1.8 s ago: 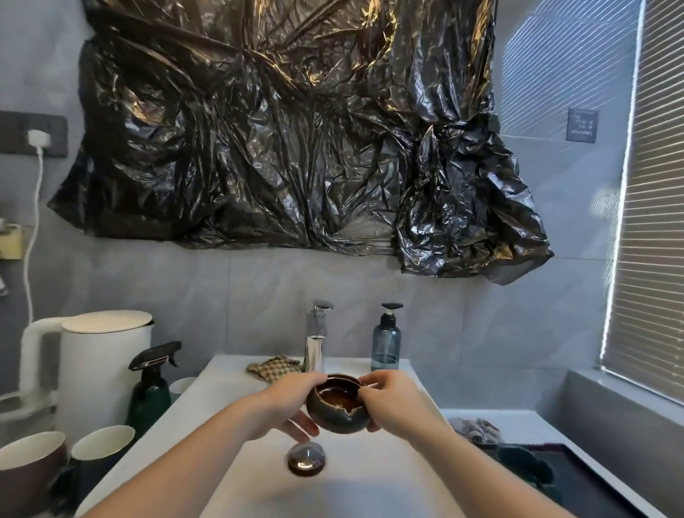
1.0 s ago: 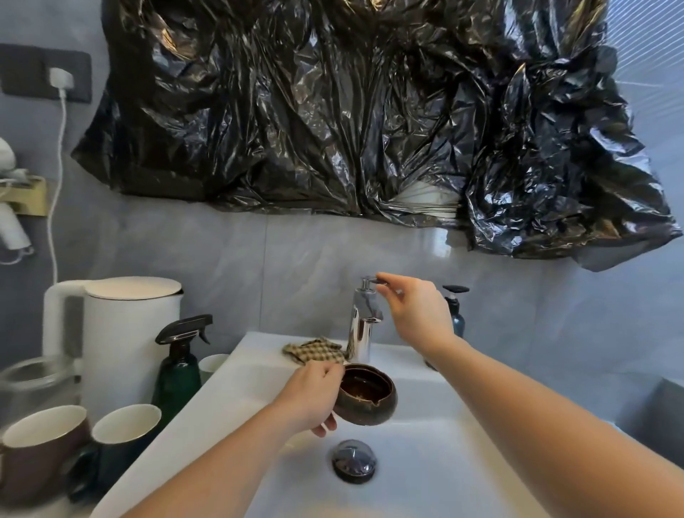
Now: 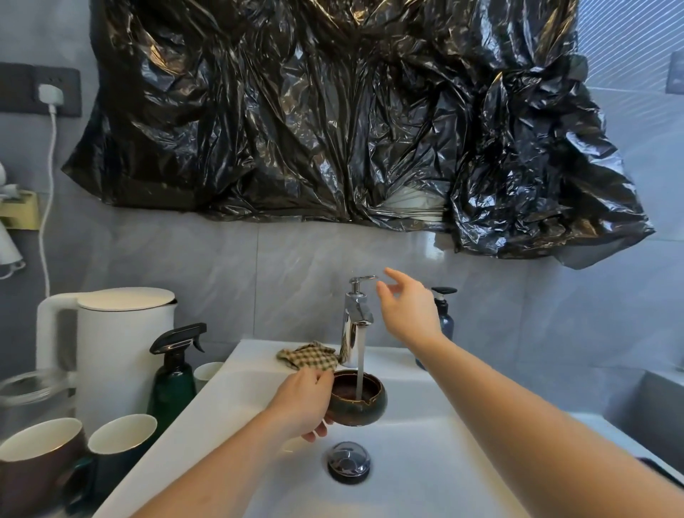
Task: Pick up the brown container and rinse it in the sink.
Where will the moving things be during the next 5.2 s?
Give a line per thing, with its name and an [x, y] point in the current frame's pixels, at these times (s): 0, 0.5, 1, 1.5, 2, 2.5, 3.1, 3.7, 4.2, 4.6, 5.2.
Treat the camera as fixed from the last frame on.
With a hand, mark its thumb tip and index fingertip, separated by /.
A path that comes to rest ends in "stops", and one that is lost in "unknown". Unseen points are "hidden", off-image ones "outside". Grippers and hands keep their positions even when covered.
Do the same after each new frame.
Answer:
round brown ceramic ashtray: [356, 398] [361, 406] [358, 417] [356, 421] [357, 426] [357, 423] [355, 419] [354, 415] [356, 417] stops
left hand: [323, 369]/[330, 389] [330, 382]/[337, 405] [323, 396]/[323, 420] [323, 400]/[323, 427] [311, 407]/[320, 430] [317, 404]/[320, 441] [324, 395]/[321, 421] [317, 395]/[321, 415] [322, 393]/[325, 413] [325, 393]/[328, 416] [323, 399]/[323, 427]
right hand: [381, 282]/[387, 269] [387, 386]/[381, 399] [385, 399]/[378, 421] [382, 401]/[375, 425] [385, 408]/[378, 434] [384, 404]/[379, 427] [383, 403]/[372, 412] [382, 400]/[374, 386] [380, 403]/[374, 392] [379, 406]/[374, 401] [384, 406]/[379, 429]

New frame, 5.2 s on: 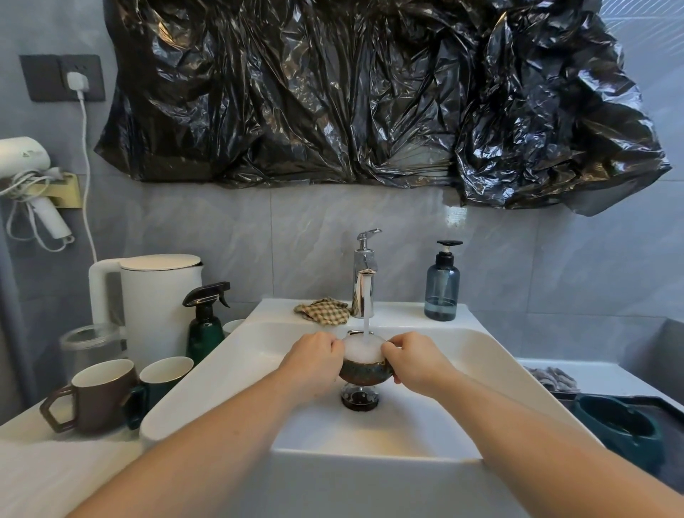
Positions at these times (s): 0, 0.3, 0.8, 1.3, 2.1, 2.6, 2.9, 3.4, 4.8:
round brown ceramic ashtray: [364, 359] [365, 359] [365, 354] [366, 348] [361, 352] [369, 349] [375, 348] [368, 351] [367, 354]
left hand: [333, 340]/[334, 363] [331, 341]/[334, 365] [332, 342]/[343, 359] [338, 338]/[339, 361] [331, 333]/[337, 343] [344, 342]/[347, 345] [354, 342]/[356, 352] [346, 336]/[355, 330] [350, 344]/[357, 321]
right hand: [389, 345]/[385, 366] [388, 343]/[384, 363] [391, 339]/[380, 342] [382, 320]/[382, 328] [377, 337]/[374, 346] [391, 336]/[387, 329] [399, 333]/[390, 331] [391, 339]/[390, 333] [378, 365]/[386, 342]

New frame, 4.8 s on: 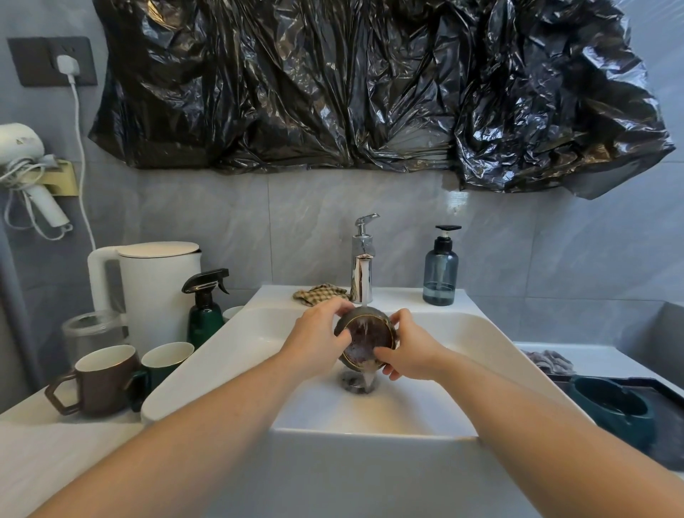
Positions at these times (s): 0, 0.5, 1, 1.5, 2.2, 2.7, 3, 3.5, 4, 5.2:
round brown ceramic ashtray: [364, 339] [357, 330] [354, 317] [355, 323] [368, 320] [363, 332] [368, 322] [367, 327] [368, 329] [373, 339]
left hand: [347, 328]/[355, 306] [334, 324]/[346, 299] [333, 312]/[328, 301] [340, 314]/[337, 305] [348, 307]/[353, 294] [351, 310]/[355, 313] [355, 322]/[352, 308] [347, 318]/[357, 297] [344, 301]/[351, 317] [352, 316]/[359, 335]
right hand: [376, 349]/[384, 326] [375, 336]/[370, 302] [364, 325]/[366, 308] [369, 314]/[357, 293] [387, 314]/[377, 304] [379, 320]/[371, 321] [386, 317]/[381, 315] [374, 320]/[374, 319] [382, 321]/[372, 326] [396, 325]/[390, 333]

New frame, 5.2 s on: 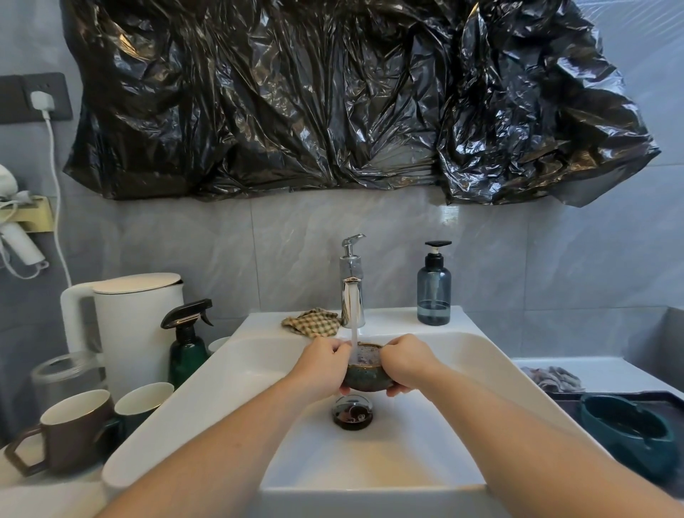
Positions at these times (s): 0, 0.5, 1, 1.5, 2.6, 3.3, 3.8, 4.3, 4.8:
round brown ceramic ashtray: [367, 367] [364, 369] [355, 365] [351, 362] [354, 355] [354, 346] [357, 350] [364, 343] [359, 340]
left hand: [342, 343]/[351, 364] [337, 366]/[352, 361] [349, 356]/[347, 360] [335, 335]/[337, 338] [344, 332]/[346, 327] [343, 335]/[343, 326] [342, 333]/[342, 329] [354, 340]/[350, 332] [347, 336]/[345, 335]
right hand: [390, 350]/[384, 359] [385, 347]/[374, 351] [372, 346]/[358, 336] [365, 351]/[358, 339] [366, 357]/[360, 344] [368, 344]/[361, 333] [368, 354]/[363, 341] [378, 348]/[374, 337] [376, 346]/[369, 342]

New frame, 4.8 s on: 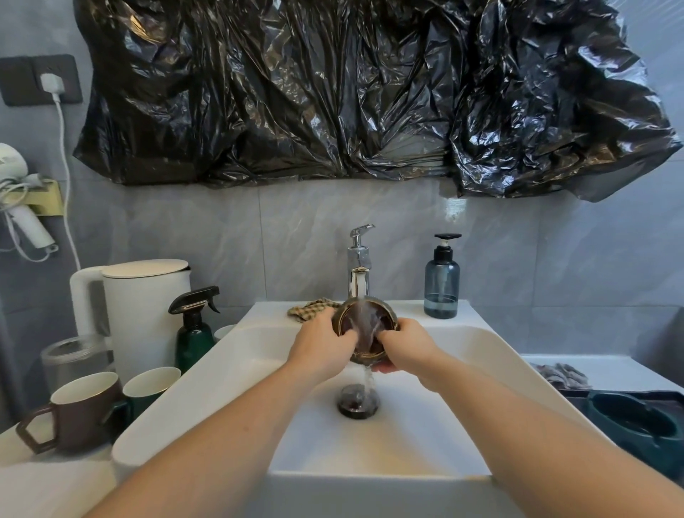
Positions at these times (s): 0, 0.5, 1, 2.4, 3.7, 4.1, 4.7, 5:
round brown ceramic ashtray: [366, 331] [366, 344] [364, 342] [369, 350] [369, 356] [375, 360] [376, 347] [373, 344]
left hand: [354, 326]/[352, 325] [355, 326]/[356, 329] [345, 329]/[350, 331] [328, 338]/[337, 356] [335, 331]/[336, 355] [351, 335]/[347, 363] [355, 338]/[358, 355] [361, 340]/[358, 350]
right hand: [383, 337]/[376, 333] [380, 332]/[374, 337] [381, 332]/[377, 339] [388, 334]/[380, 348] [394, 347]/[382, 359] [395, 349]/[388, 364] [394, 324]/[386, 330] [385, 323]/[380, 323]

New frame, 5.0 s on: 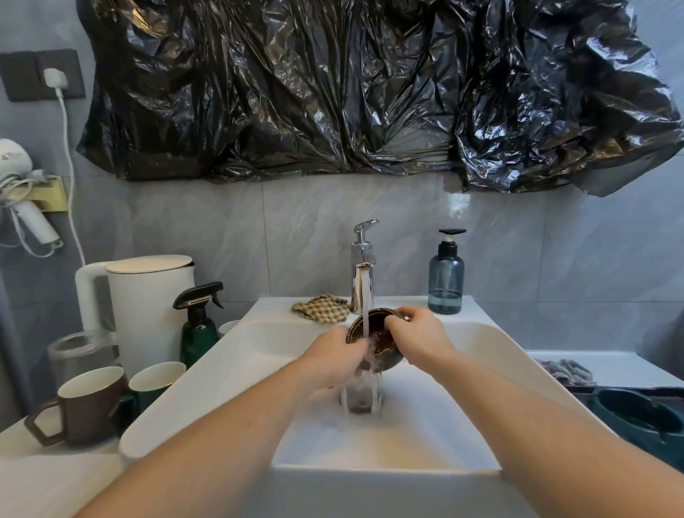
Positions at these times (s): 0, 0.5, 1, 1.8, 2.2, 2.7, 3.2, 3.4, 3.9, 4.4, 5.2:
round brown ceramic ashtray: [377, 340] [367, 335] [364, 340] [371, 329] [365, 341] [369, 328] [368, 325] [368, 328] [365, 324] [371, 328] [371, 333]
left hand: [365, 335]/[362, 345] [369, 334]/[348, 321] [365, 326]/[348, 320] [351, 339]/[352, 320] [344, 317]/[350, 311] [362, 325]/[359, 314] [339, 333]/[359, 310] [342, 328]/[361, 308] [344, 306]/[346, 308] [363, 328]/[357, 317] [349, 327]/[354, 316]
right hand: [389, 318]/[384, 319] [381, 332]/[374, 321] [376, 341]/[368, 330] [390, 344]/[380, 322] [368, 338]/[366, 332] [380, 327]/[375, 317] [363, 349]/[362, 321] [376, 340]/[368, 324] [376, 326]/[370, 321] [389, 325]/[386, 325] [392, 324]/[382, 322]

